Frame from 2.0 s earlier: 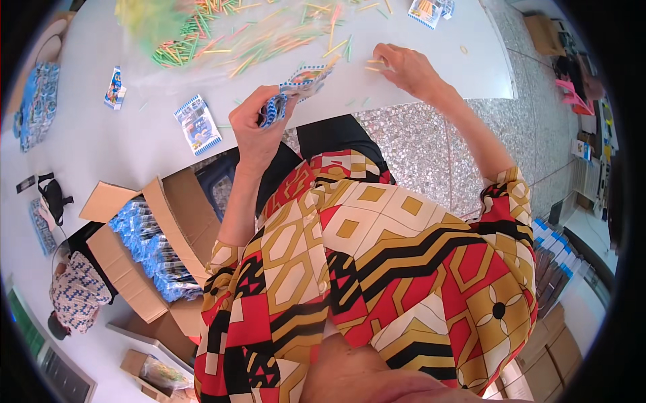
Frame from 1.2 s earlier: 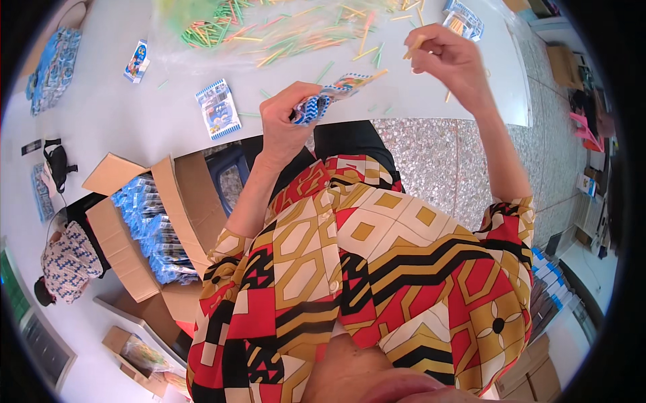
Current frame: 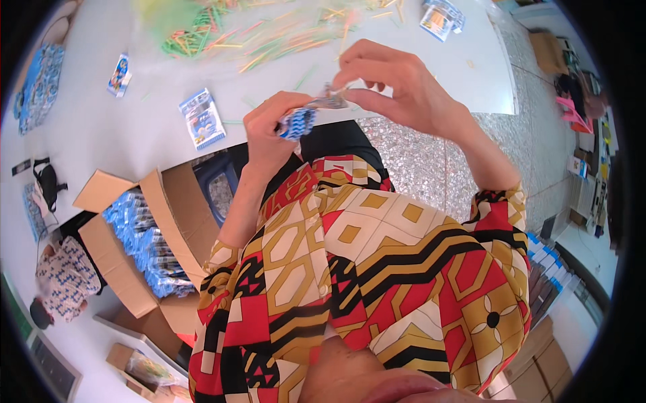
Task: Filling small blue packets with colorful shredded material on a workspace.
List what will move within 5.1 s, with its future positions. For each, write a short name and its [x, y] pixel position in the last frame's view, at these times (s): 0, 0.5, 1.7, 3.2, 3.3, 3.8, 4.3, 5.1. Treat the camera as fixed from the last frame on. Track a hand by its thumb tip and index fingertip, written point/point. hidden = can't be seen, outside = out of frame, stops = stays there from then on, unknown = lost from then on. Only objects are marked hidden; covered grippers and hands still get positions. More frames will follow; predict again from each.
stack of empty blue packets: [297, 123] [286, 119] [262, 105] [277, 114] [279, 118] [295, 126] [286, 118] [258, 102]
blue striped clear packet: [328, 99] [320, 89] [315, 72] [318, 89] [321, 92] [333, 100] [332, 87] [444, 5]
thin yellow stick: [430, 91] [430, 91] hidden [421, 86] [414, 78] [350, 99] hidden hidden
left hand: [307, 113]/[308, 102] [301, 109]/[298, 99] [290, 101]/[288, 98] [306, 113]/[299, 101] [306, 115]/[299, 102] [308, 119]/[310, 103] [309, 114]/[305, 101] [263, 94]/[283, 82]
right hand: [356, 84]/[347, 75] [403, 59]/[399, 54] [333, 72]/[324, 63] [430, 82]/[427, 79] [424, 79]/[418, 74] [378, 95]/[365, 86] [354, 95]/[339, 67] [442, 15]/[455, 6]

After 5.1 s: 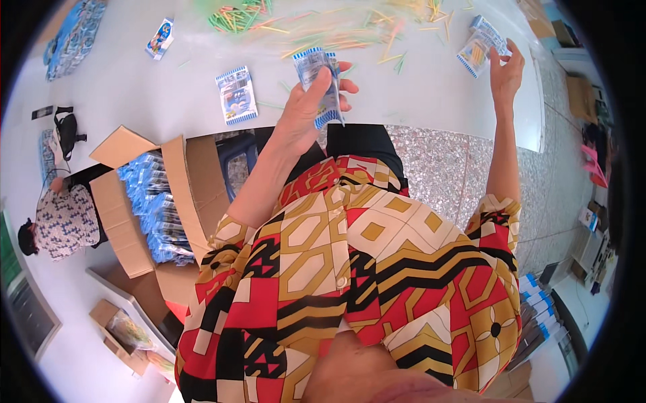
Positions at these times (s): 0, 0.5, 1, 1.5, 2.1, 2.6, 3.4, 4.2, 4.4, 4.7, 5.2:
stack of empty blue packets: [319, 81] [315, 73] [293, 72] [276, 72] [292, 77] [282, 81] [295, 84] [327, 94] [303, 92] [281, 73] [248, 76]
blue striped clear packet: [490, 37] [498, 51] stops
blue striped clear packet: hidden hidden [317, 76] [318, 77] [335, 84] [322, 81] [337, 86] [377, 97] [345, 86] [323, 64] [288, 64]
left hand: [330, 73]/[344, 69] [335, 76]/[339, 68] [316, 76]/[319, 64] [312, 78]/[306, 63] [325, 86]/[319, 71] [317, 87]/[308, 68] [325, 90]/[317, 77] [365, 99]/[350, 83] [348, 98]/[327, 75] [325, 75]/[301, 53] [288, 73]/[259, 53]
right hand: [488, 47]/[500, 41] [335, 70]/[345, 63] [324, 64]/[327, 58] [325, 58]/[331, 58] [327, 67]/[326, 62] [331, 68]/[321, 42] [365, 93]/[358, 80] [392, 72]/[393, 66] [445, 9]/[444, 5] [469, 14]/[479, 20] outside

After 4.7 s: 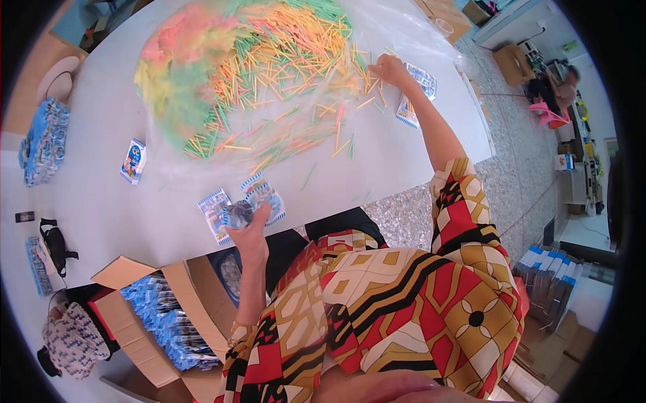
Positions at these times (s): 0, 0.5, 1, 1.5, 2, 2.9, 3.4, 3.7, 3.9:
stack of empty blue packets: [237, 215] [218, 219] [224, 228] [229, 226] [218, 227] [227, 225] stops
blue striped clear packet: [262, 197] [240, 203] [247, 212] [253, 211] [240, 212] [250, 209] stops
bunch of yellow sticks: hidden hidden hidden hidden hidden [320, 53] [289, 57] [268, 82] [259, 90]
left hand: [266, 206]/[245, 193] [242, 211]/[219, 198] [249, 219]/[224, 205] [253, 216]/[233, 204] [239, 217]/[217, 206] [249, 217]/[223, 203] [248, 218]/[231, 206] stops
right hand: [368, 68]/[379, 67] [340, 67]/[353, 59] [339, 65]/[343, 57] [312, 52]/[322, 50] [298, 53]/[306, 47] [309, 49]/[315, 48] [284, 51]/[279, 53] [252, 73]/[259, 84] [243, 79]/[244, 93]

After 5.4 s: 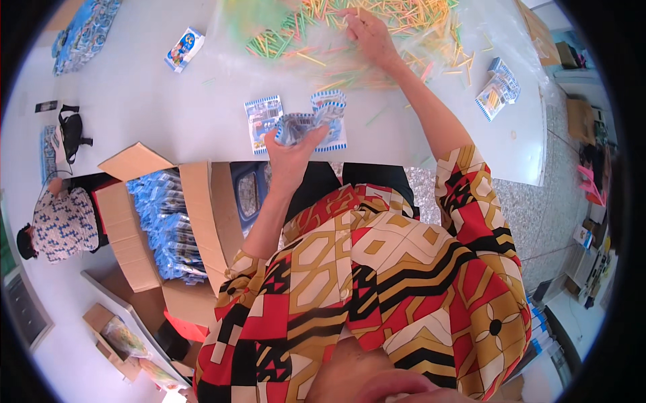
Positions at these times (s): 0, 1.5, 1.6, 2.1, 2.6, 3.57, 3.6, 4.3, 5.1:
stack of empty blue packets: [295, 128] [324, 137] [324, 136] [314, 134] [317, 133] [360, 125] [363, 125] [332, 121] [305, 123]
blue striped clear packet: [329, 119] [360, 131] [361, 131] [352, 133] [357, 131] [486, 104] stops
bunch of yellow sticks: [357, 20] [373, 119] [371, 118] [356, 103] [359, 107] [482, 107] [484, 108] stops
left hand: [320, 128]/[307, 117] [352, 150]/[343, 132] [353, 149]/[345, 132] [343, 143]/[334, 124] [346, 138]/[340, 120] [372, 119]/[374, 112] [374, 120]/[376, 115] [347, 124]/[347, 116] [334, 138]/[332, 116]
right hand: [348, 16]/[340, 19] [370, 84]/[340, 98] [366, 88]/[333, 103] [394, 12]/[363, 18] [380, 109]/[365, 97] [501, 106]/[496, 103] [503, 106]/[498, 103] [427, 100]/[425, 88] [347, 118]/[345, 113]

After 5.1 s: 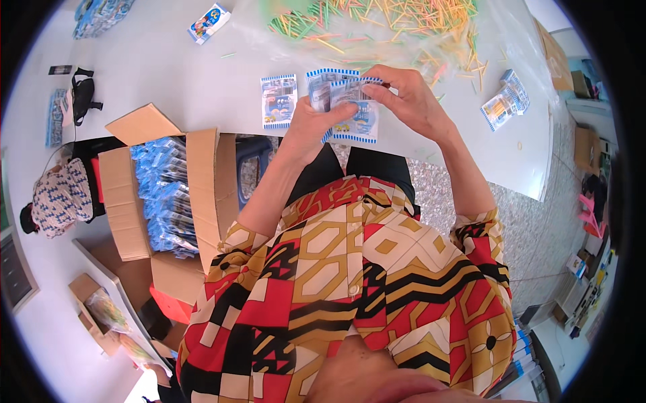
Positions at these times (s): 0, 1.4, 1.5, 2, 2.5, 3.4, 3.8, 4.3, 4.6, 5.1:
stack of empty blue packets: [326, 91] [348, 99] [351, 105] [356, 111] [338, 106] [306, 103] [307, 104] [320, 105] [331, 109] [338, 110]
blue striped clear packet: [356, 111] [386, 106] [388, 121] [393, 118] [371, 108] [341, 101] [339, 102] [356, 107] [367, 112] [374, 115]
left hand: [353, 107]/[352, 88] [375, 115]/[365, 92] [374, 118]/[366, 99] [381, 125]/[374, 110] [368, 115]/[355, 98] [338, 111]/[325, 96] [337, 111]/[327, 96] [351, 114]/[340, 101] [363, 119]/[349, 103] [368, 123]/[352, 103]
right hand: [368, 90]/[366, 87] [400, 111]/[401, 95] [402, 118]/[406, 109] [410, 126]/[411, 119] [477, 26]/[474, 29] [427, 14]/[448, 25] [430, 18]/[442, 21] [440, 20]/[448, 25] [447, 17]/[450, 23] [455, 21]/[453, 25]

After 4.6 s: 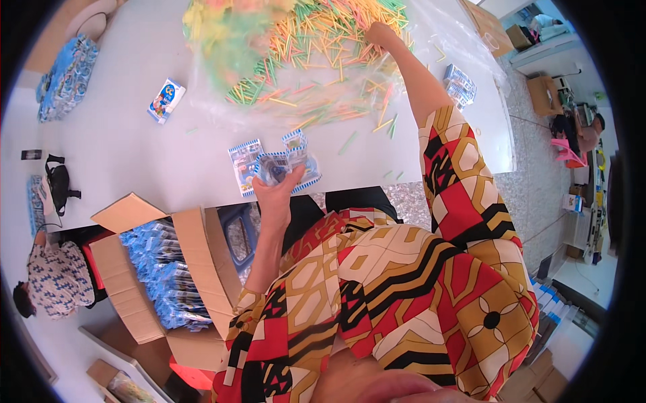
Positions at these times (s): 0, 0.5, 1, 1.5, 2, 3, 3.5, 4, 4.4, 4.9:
stack of empty blue packets: [273, 167] [278, 167] [292, 164] [296, 168] [282, 166] [297, 161] [307, 161] [296, 159] [282, 163] [278, 163]
blue striped clear packet: [302, 160] [310, 160] [324, 159] [326, 163] [311, 159] [329, 157] [337, 157] [327, 153] [309, 156] [308, 153]
bunch of yellow sticks: hidden [381, 41] [389, 39] [382, 39] [362, 44] [381, 41] [391, 45] [371, 32] [335, 55] [327, 58]
left hand: [300, 168]/[286, 157] [305, 169]/[289, 156] [321, 166]/[306, 152] [322, 170]/[306, 156] [308, 169]/[295, 157] [326, 166]/[311, 149] [332, 164]/[320, 150] [323, 162]/[309, 146] [304, 165]/[291, 152] [299, 163]/[291, 154]
right hand: [364, 35]/[370, 38] [371, 36]/[370, 41] [381, 30]/[378, 35] [380, 25]/[376, 30] [349, 46]/[362, 42] [376, 36]/[373, 36] [380, 37]/[375, 39] [355, 25]/[347, 32] [318, 52]/[315, 54] [314, 56]/[307, 58]

